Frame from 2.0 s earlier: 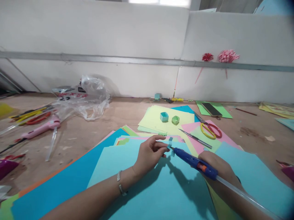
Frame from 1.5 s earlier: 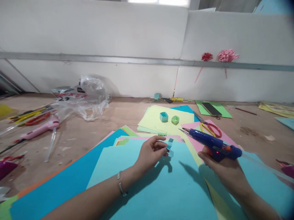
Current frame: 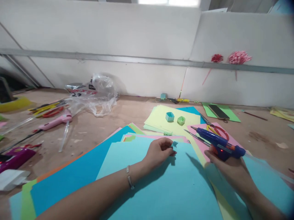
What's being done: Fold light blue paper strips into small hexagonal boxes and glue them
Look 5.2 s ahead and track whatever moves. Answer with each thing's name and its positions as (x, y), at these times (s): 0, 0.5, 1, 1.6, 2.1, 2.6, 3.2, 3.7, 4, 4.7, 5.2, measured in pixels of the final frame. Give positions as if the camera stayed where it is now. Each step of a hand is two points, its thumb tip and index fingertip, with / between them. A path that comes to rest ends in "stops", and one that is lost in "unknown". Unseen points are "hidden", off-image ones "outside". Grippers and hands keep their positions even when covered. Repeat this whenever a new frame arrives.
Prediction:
blue hot glue gun: (220, 144) outside (203, 153) (198, 156) (198, 156) (198, 157) (211, 148) (205, 155) (206, 155) (208, 161) (208, 163)
light blue paper strip: (175, 145) (174, 146) (173, 143) (173, 144) (174, 144) (174, 145) (179, 150) (187, 162) (187, 162) (188, 165) (187, 166)
left hand: (177, 151)/(173, 147) (178, 147)/(173, 148) (177, 145)/(175, 145) (178, 147)/(176, 144) (179, 147)/(177, 142) (178, 148)/(177, 143) (185, 155)/(179, 150) (186, 169)/(189, 166) (188, 169)/(189, 167) (194, 167)/(188, 176) (192, 166)/(187, 175)
right hand: (208, 150)/(210, 153) (260, 105)/(246, 112) (202, 152)/(202, 155) (201, 155)/(202, 160) (201, 156)/(203, 161) (201, 156)/(203, 162) (193, 157)/(197, 150) (188, 160)/(193, 160) (189, 160)/(194, 161) (188, 167)/(192, 163) (188, 164)/(192, 163)

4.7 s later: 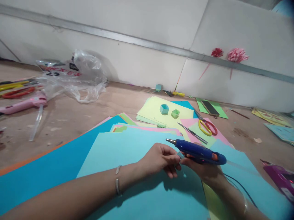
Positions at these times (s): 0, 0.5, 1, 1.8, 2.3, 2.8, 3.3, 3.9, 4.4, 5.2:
blue hot glue gun: (200, 152) (199, 154) (202, 149) (199, 147) (198, 146) (199, 146) (200, 149) (196, 149) (200, 146) (207, 147)
light blue paper strip: (181, 156) (180, 157) (178, 155) (179, 156) (181, 153) (180, 153) (180, 154) (179, 154) (178, 155) (172, 142)
left hand: (188, 158)/(180, 167) (185, 157)/(179, 165) (184, 152)/(176, 161) (181, 155)/(173, 153) (178, 155)/(180, 155) (179, 152)/(176, 155) (181, 154)/(177, 152) (177, 155)/(179, 159) (176, 156)/(179, 148) (177, 142)/(175, 144)
right hand: (180, 157)/(184, 154) (180, 155)/(184, 154) (183, 154)/(184, 154) (184, 152)/(183, 155) (183, 151)/(183, 154) (183, 150)/(185, 153) (183, 152)/(186, 156) (182, 153)/(183, 155) (184, 150)/(186, 152) (187, 148)/(189, 151)

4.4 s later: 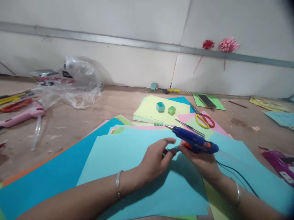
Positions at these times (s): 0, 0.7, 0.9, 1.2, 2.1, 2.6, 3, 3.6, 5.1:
blue hot glue gun: (195, 139) (202, 140) (199, 142) (198, 141) (196, 138) (199, 134) (205, 134) (204, 137) (197, 139)
light blue paper strip: (175, 150) (167, 138) (170, 150) (176, 147) (176, 148) (177, 148) (177, 146) (177, 148) (177, 148)
left hand: (173, 151)/(176, 143) (172, 138)/(171, 140) (173, 147)/(169, 152) (174, 149)/(172, 152) (173, 151)/(173, 152) (173, 153)/(176, 144) (171, 150)/(174, 138) (172, 152)/(174, 139) (170, 150)/(173, 152)

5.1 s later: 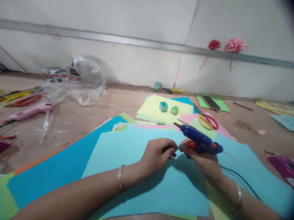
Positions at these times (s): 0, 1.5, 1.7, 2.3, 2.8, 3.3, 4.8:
blue hot glue gun: (200, 139) (198, 145) (197, 145) (195, 145) (195, 145) (195, 144) hidden
light blue paper strip: (179, 148) (169, 135) (169, 134) (169, 134) (168, 135) (168, 134) (172, 134)
left hand: (173, 149)/(176, 151) (167, 138)/(166, 138) (165, 138)/(166, 138) (162, 139)/(167, 140) (161, 139)/(167, 140) (160, 139)/(167, 140) (169, 136)/(165, 130)
right hand: (182, 146)/(184, 145) (196, 141)/(199, 148) (196, 141)/(200, 150) (194, 142)/(199, 151) (195, 142)/(199, 151) (196, 142)/(202, 152) unknown

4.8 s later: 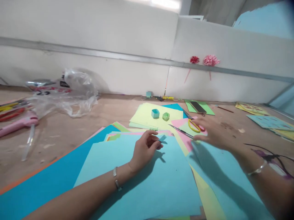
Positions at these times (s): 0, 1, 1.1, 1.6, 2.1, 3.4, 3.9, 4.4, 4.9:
light blue paper strip: (162, 139) (157, 135) (158, 135) (160, 137) (159, 141) (157, 138) (158, 139) (154, 141) (156, 139)
left hand: (160, 141)/(156, 135) (159, 137)/(155, 140) (158, 137)/(156, 140) (159, 141)/(158, 140) (157, 142)/(161, 145) (155, 133)/(154, 143) (155, 137)/(153, 144) (155, 132)/(150, 140) (156, 133)/(154, 141)

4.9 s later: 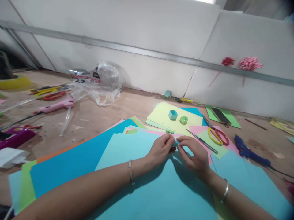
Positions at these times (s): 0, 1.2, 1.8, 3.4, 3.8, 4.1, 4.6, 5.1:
light blue paper strip: (176, 144) (179, 144) (178, 147) (181, 145) (180, 145) (180, 146) (179, 151) (180, 153)
red and yellow scissors: (215, 133) (215, 133) (215, 133) hidden (256, 148) (214, 159) (206, 162) (206, 165)
left hand: (177, 137)/(173, 145) (176, 147)/(177, 150) (176, 151)/(177, 155) (180, 146)/(180, 145) (176, 144)/(183, 143) (178, 144)/(183, 146) (181, 151)/(188, 154) (182, 155)/(187, 160)
right hand: (181, 146)/(179, 148) (180, 144)/(179, 140) (179, 144)/(182, 151) unknown

